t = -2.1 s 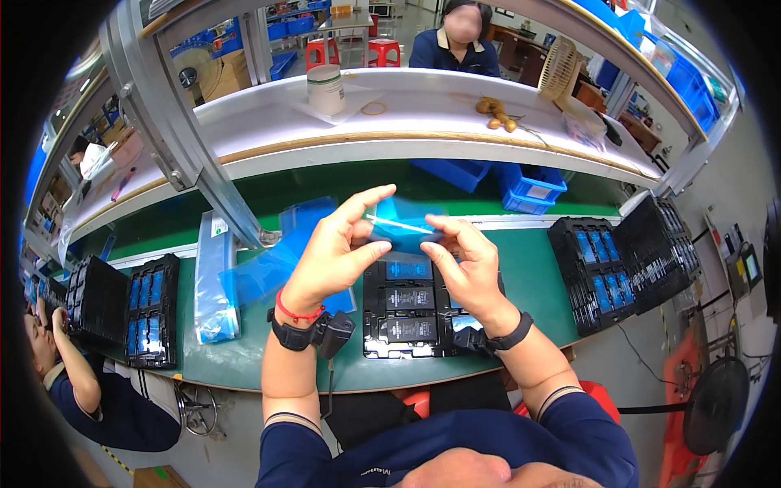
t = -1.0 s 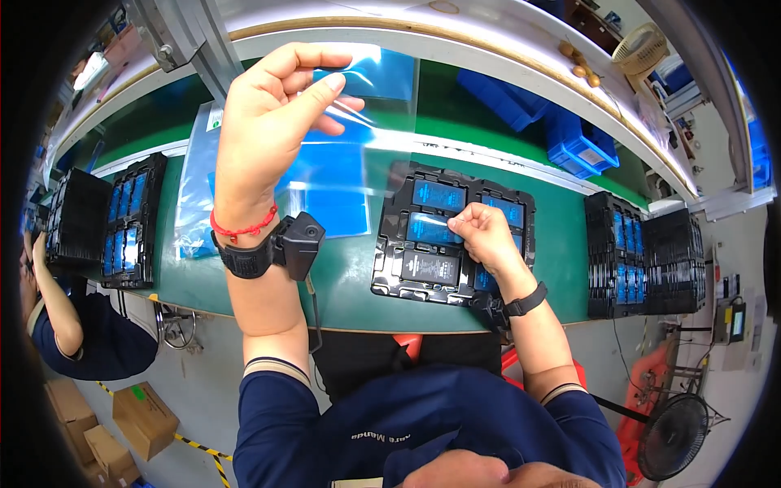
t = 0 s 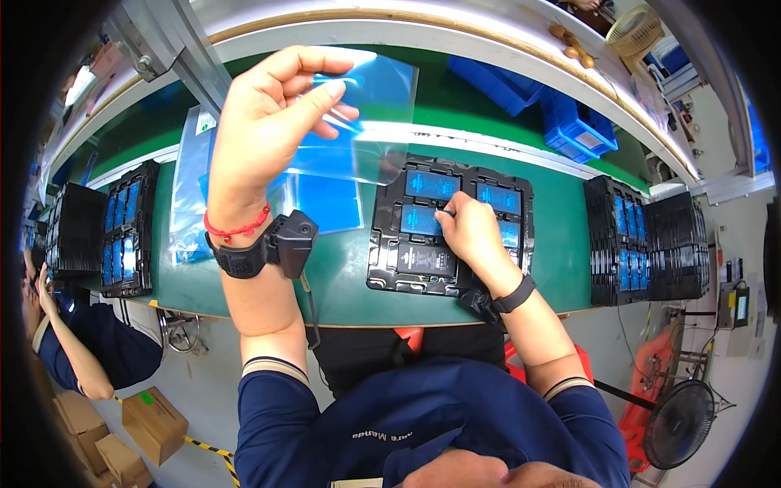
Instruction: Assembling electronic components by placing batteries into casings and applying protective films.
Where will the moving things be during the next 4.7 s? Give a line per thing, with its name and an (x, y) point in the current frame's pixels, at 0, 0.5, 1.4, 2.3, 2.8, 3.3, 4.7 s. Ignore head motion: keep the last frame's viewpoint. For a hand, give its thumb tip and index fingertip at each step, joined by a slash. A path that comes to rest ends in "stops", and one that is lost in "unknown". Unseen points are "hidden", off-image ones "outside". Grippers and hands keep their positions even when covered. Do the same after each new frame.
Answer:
clear plastic backing sheet: (356, 122) (441, 167) (424, 222) (360, 140) (371, 171) (370, 173) (379, 184)
small blue protective film: (372, 83) (461, 157) (478, 165) (428, 260) stops
left hand: (343, 85)/(348, 65) (459, 179)/(477, 138) (465, 183)/(464, 196) (392, 118)/(389, 92) (397, 121)/(391, 101) (399, 121)/(391, 104) (403, 133)/(395, 115)
right hand: (434, 218)/(452, 211) (463, 193)/(474, 170) (471, 198)/(483, 183) (451, 255)/(463, 259) (445, 259)/(456, 263) (445, 260)/(454, 265) (455, 284)/(449, 255)

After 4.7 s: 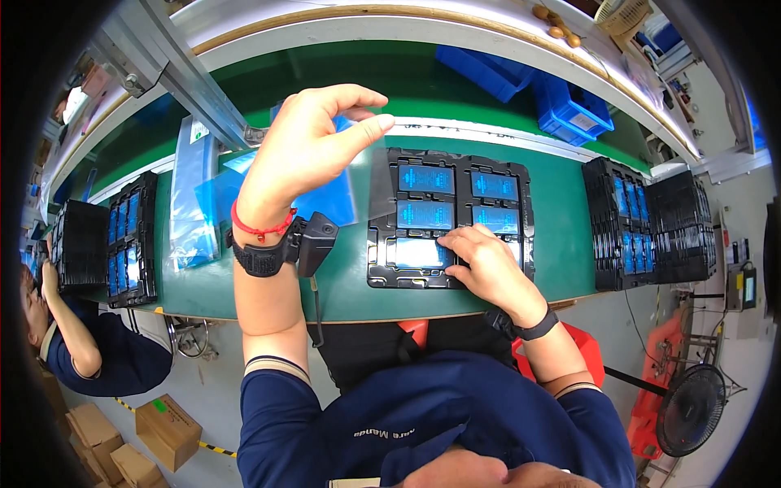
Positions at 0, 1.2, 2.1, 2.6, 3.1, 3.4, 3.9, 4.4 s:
left hand: (385, 121)/(378, 103) (428, 225)/(439, 228) (393, 263)/(410, 256) (394, 260)/(410, 256) (403, 258)/(417, 253) stops
right hand: (454, 272)/(446, 243) (454, 249)/(457, 248) (431, 251)/(446, 233) (433, 249)/(441, 237) (447, 243)/(456, 243) (444, 242)/(454, 240) (448, 243)/(458, 242) (438, 255)/(445, 252)

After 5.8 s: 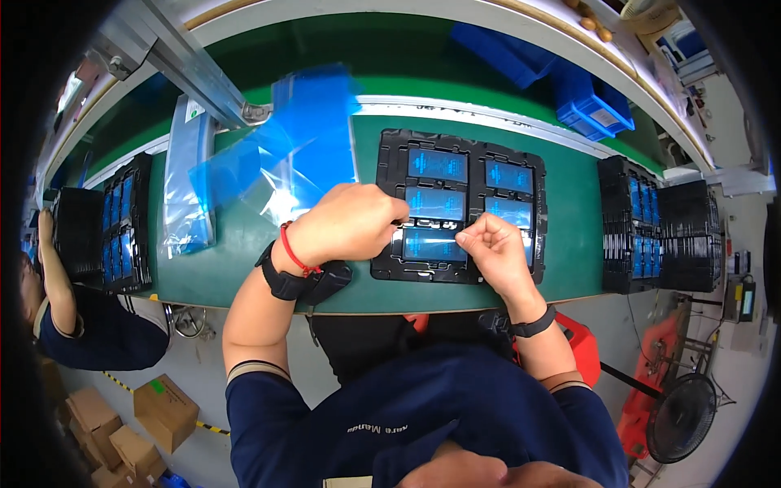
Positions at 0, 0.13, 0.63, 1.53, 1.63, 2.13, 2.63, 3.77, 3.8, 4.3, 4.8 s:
black tray of six batteries: (465, 207) (465, 207) (465, 207) (465, 207) (465, 207) (461, 217) (505, 224) (628, 215) (628, 214) (624, 219) (624, 219)
small blue protective film: (433, 244) (432, 246) (432, 248) (421, 246) (634, 199) stops
left hand: (383, 229)/(395, 224) (381, 230)/(393, 226) (381, 232)/(393, 227) (384, 246)/(398, 245) (385, 236)/(388, 237) (374, 216)/(350, 212) (385, 216)/(362, 218) (395, 202)/(380, 205) (400, 199)/(386, 203) (563, 333)/(574, 322) (527, 285)/(535, 274)
right hand: (457, 237)/(466, 241) (455, 238)/(464, 244) (453, 240)/(462, 246) (453, 243)/(463, 222) (480, 234)/(495, 210) (523, 219)/(533, 216) (568, 250)/(572, 234) (633, 265)/(642, 282) (635, 265)/(643, 282) (540, 342)/(551, 303) (543, 287)/(539, 289)

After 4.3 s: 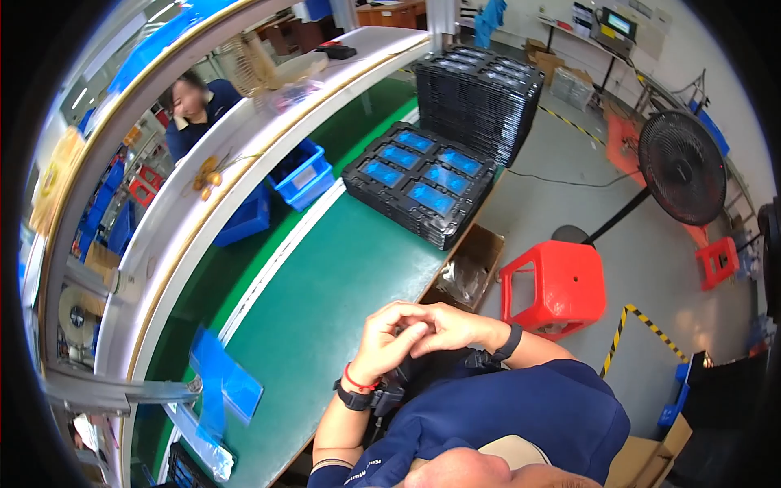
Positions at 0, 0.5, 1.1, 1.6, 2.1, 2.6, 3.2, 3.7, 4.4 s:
stack of black battery trays: (481, 73) (481, 73) (481, 73) (482, 73) (478, 72) (473, 72) (468, 68) (495, 105) (487, 127)
left hand: (420, 329)/(421, 312) (385, 323)/(383, 311) (397, 262)/(399, 237) (433, 229)/(424, 190) (436, 229)/(426, 192) (438, 231)/(428, 194) (441, 227)/(429, 191) (440, 226)/(429, 188) (433, 116)/(420, 128)
right hand: (411, 353)/(391, 322) (481, 263)/(481, 267) (550, 103)/(546, 113) (531, 72)/(513, 77) (522, 68)/(515, 71) (521, 61)/(523, 69) (499, 49)/(504, 54) (543, 111)/(539, 112) (534, 148)/(523, 145)

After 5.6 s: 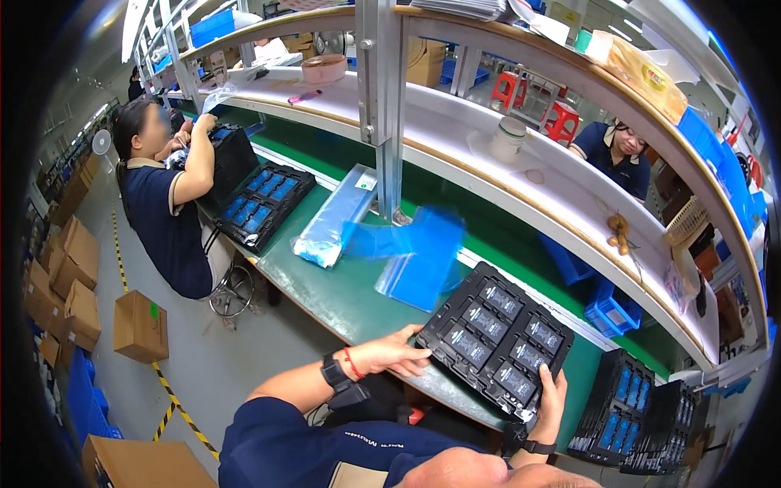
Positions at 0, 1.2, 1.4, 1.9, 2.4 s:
long sheet of blue films: (376, 240) (394, 245) (394, 254) (530, 293) (536, 303)
left hand: (428, 356)/(425, 334) (354, 245)/(349, 239) (356, 235)/(349, 236) (526, 267)/(536, 242) (529, 308)/(540, 286)
right hand: (543, 368)/(548, 355) (516, 381)/(542, 356) (517, 379)/(542, 354) (541, 351)/(568, 316) (554, 319)/(562, 313)

